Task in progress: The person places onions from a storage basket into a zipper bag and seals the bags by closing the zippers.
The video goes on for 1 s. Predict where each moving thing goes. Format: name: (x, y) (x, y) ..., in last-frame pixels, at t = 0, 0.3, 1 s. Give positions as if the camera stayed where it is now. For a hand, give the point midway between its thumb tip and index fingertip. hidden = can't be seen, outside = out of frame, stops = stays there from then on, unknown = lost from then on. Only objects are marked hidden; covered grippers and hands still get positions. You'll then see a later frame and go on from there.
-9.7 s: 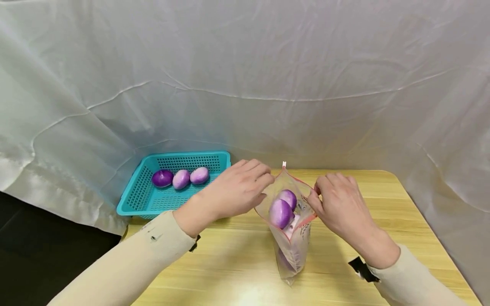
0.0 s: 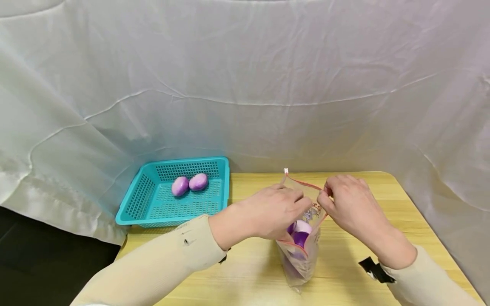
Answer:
left hand: (299, 226) (297, 215) unknown

